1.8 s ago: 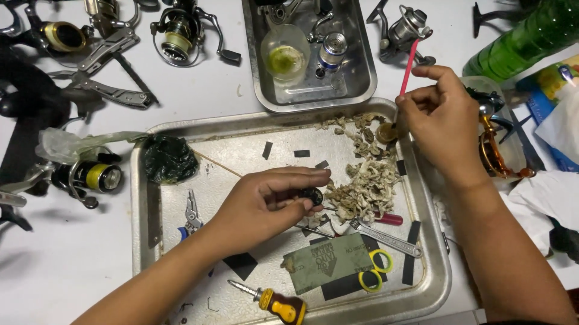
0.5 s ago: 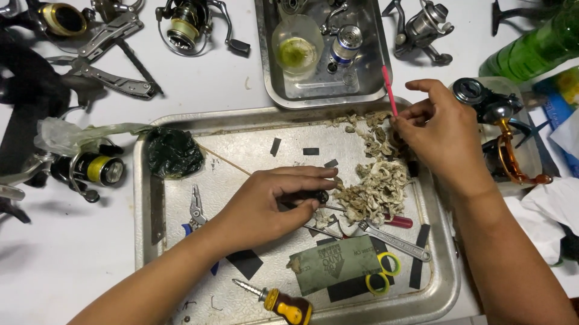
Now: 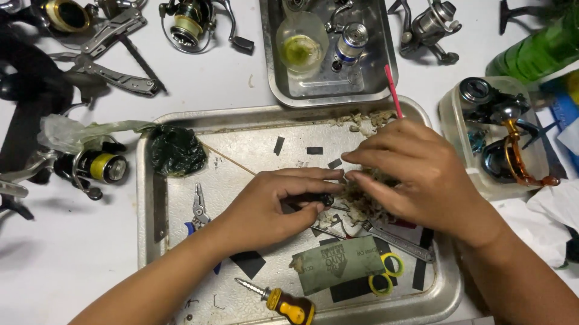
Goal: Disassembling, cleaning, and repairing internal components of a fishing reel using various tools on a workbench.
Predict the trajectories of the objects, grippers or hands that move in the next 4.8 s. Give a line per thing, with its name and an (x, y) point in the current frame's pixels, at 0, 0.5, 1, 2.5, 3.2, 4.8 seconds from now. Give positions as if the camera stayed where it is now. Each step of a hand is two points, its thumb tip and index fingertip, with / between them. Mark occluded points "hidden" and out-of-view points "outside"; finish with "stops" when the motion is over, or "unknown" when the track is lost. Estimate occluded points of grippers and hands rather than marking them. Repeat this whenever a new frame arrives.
round black reel clutch housing: (324, 200) (321, 200) (242, 158) (218, 119) (195, 129) hidden
stubby yellow and brown screwdriver: (281, 302) (281, 302) (281, 302) hidden (272, 307) (267, 280)
left hand: (320, 208)/(342, 188) (314, 206)/(337, 188) (243, 166)/(255, 140) (221, 124)/(217, 102) (188, 137)/(200, 119) outside/(15, 119)
right hand: (353, 175)/(352, 159) (346, 179)/(345, 169) (307, 189)/(305, 186) outside (260, 295)/(259, 283) (202, 189)/(203, 177)

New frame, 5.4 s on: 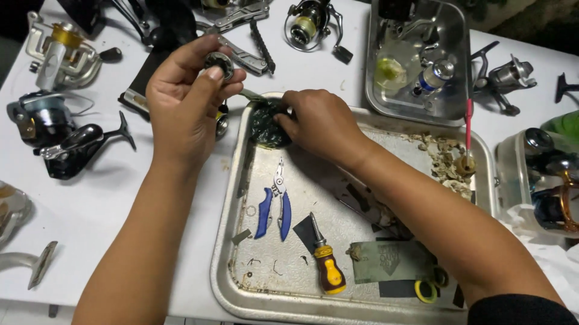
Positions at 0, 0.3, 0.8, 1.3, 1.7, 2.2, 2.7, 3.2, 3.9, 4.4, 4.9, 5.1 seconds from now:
round black reel clutch housing: (218, 67) (223, 68) (231, 80) (230, 82) (259, 103) (291, 121) (296, 127) (310, 130) (395, 147) (379, 156) stops
round metal cover plate: hidden hidden hidden hidden hidden hidden hidden hidden (423, 141) (404, 150) (394, 158) (391, 159)
left hand: (221, 69)/(217, 43) (226, 72)/(220, 44) (232, 82)/(228, 61) (232, 85)/(224, 64) (259, 106)/(259, 86) (290, 127)/(292, 110) (295, 133)/(299, 114) (311, 135)/(313, 113) (398, 151)/(399, 132) (370, 159)/(382, 144) (365, 163)/(379, 147) (367, 165)/(381, 147)
right hand: (279, 119)/(286, 114) (331, 71)/(325, 72) (273, 90)/(311, 112) (287, 113)/(330, 129) (289, 122)/(318, 107) (442, 65)/(443, 76) (443, 99)/(435, 105) (448, 94)/(444, 90) (434, 144)/(430, 132) (412, 160)/(411, 138) (401, 168)/(397, 147) (400, 170)/(395, 149)

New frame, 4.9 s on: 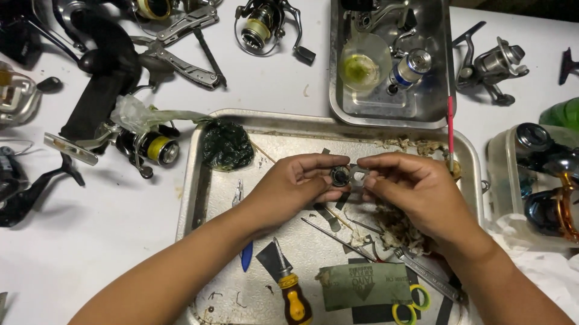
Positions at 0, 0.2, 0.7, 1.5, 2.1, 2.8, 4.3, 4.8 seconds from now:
round black reel clutch housing: (340, 176) (342, 176) (337, 159) (337, 161) (337, 161) (338, 162) (353, 178) (351, 179)
round metal cover plate: (358, 176) (355, 177) (353, 178) (359, 172) (360, 171) (371, 170) (355, 178) (352, 179)
left hand: (327, 183)/(344, 161) (330, 186)/(346, 162) (324, 169)/(334, 144) (324, 169)/(335, 146) (326, 172)/(335, 147) (326, 171)/(336, 147) (344, 192)/(348, 163) (343, 191)/(350, 162)
right hand: (366, 187)/(362, 163) (365, 190)/(359, 165) (363, 187)/(356, 163) (370, 180)/(360, 172) (364, 186)/(363, 156) (368, 184)/(362, 160) (358, 183)/(358, 166) (355, 185)/(356, 169)

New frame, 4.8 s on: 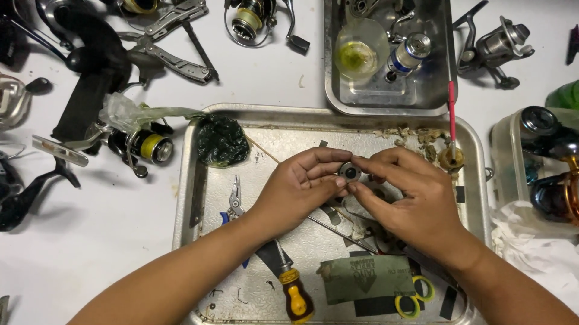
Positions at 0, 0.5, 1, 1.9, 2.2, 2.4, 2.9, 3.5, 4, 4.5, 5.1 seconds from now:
round black reel clutch housing: (349, 172) (344, 173) (346, 176) (348, 174) (348, 174) (349, 173) (348, 173) (344, 176) (343, 178) (341, 179) (297, 131)
round metal cover plate: (350, 172) (345, 172) (346, 176) (348, 173) (348, 173) (349, 173) (348, 173) (344, 176) (343, 178) (341, 179) (297, 131)
left hand: (342, 185)/(348, 154) (337, 183)/(347, 146) (339, 185)/(348, 143) (347, 188)/(350, 147) (347, 189)/(349, 148) (346, 189)/(350, 151) (346, 191)/(352, 156) (341, 185)/(350, 161) (337, 184)/(349, 159) (337, 185)/(348, 160) (290, 138)/(294, 105)
right hand: (353, 178)/(353, 161) (356, 179)/(350, 162) (357, 179)/(353, 169) (353, 180)/(353, 166) (353, 181)/(352, 167) (353, 179)/(352, 166) (354, 179)/(354, 167) (352, 184)/(351, 166) (349, 188)/(348, 170) (353, 190)/(351, 171) (339, 194)/(334, 183)

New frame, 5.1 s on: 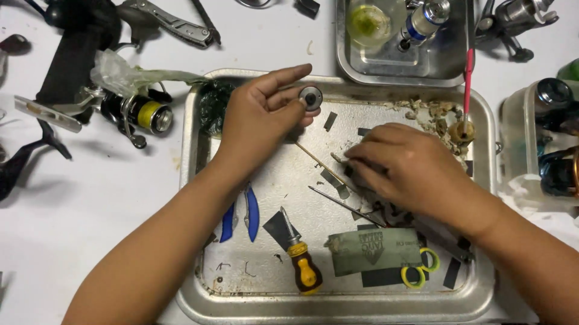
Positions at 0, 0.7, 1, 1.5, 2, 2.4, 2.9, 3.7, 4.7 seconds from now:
round black reel clutch housing: (310, 98) (315, 103) (319, 107) (327, 117) (333, 124) (335, 125) stops
round metal cover plate: (310, 98) (316, 103) (320, 107) (328, 117) (333, 124) (335, 125) stops
left hand: (303, 106)/(307, 70) (303, 107)/(318, 80) (309, 111)/(324, 92) (316, 122)/(330, 99) (327, 132)/(338, 101) (328, 129)/(339, 99) (329, 131)/(341, 100) (331, 135)/(345, 105) (330, 136)/(342, 107)
right hand: (352, 166)/(347, 155) (320, 169)/(325, 164) (343, 169)/(337, 167) (357, 126)/(353, 121) (346, 122)/(344, 118) (348, 122)/(345, 120) (350, 121)/(346, 122) (352, 125)/(352, 127) (360, 126)/(362, 121)

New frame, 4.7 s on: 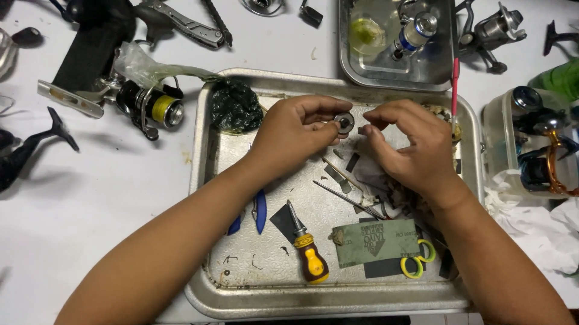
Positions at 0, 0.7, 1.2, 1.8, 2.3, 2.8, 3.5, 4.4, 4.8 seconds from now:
round black reel clutch housing: (343, 123) (330, 100) (335, 103) (352, 128) (350, 132) (351, 132) (352, 129) (343, 107) (334, 95)
round metal cover plate: (344, 123) (330, 100) (335, 103) (352, 128) hidden hidden hidden (343, 107) (334, 95)
long thin clear-handled screwdriver: (360, 206) (360, 206) (360, 206) (360, 206) (360, 206) (360, 206) (360, 206) (360, 206) (339, 198)
left hand: (337, 130)/(347, 104) (325, 110)/(331, 82) (332, 122)/(333, 87) (352, 145)/(357, 109) (348, 144)/(358, 107) (352, 144)/(357, 111) (352, 145)/(360, 120) (345, 123)/(343, 93) (334, 108)/(331, 78)
right hand: (364, 121)/(366, 117) (333, 167)/(328, 164) (330, 156)/(332, 159) (364, 128)/(366, 123) (355, 129)/(354, 121) (359, 131)/(358, 125) (356, 130)/(359, 124) (351, 147)/(350, 139) (355, 204)/(351, 197)

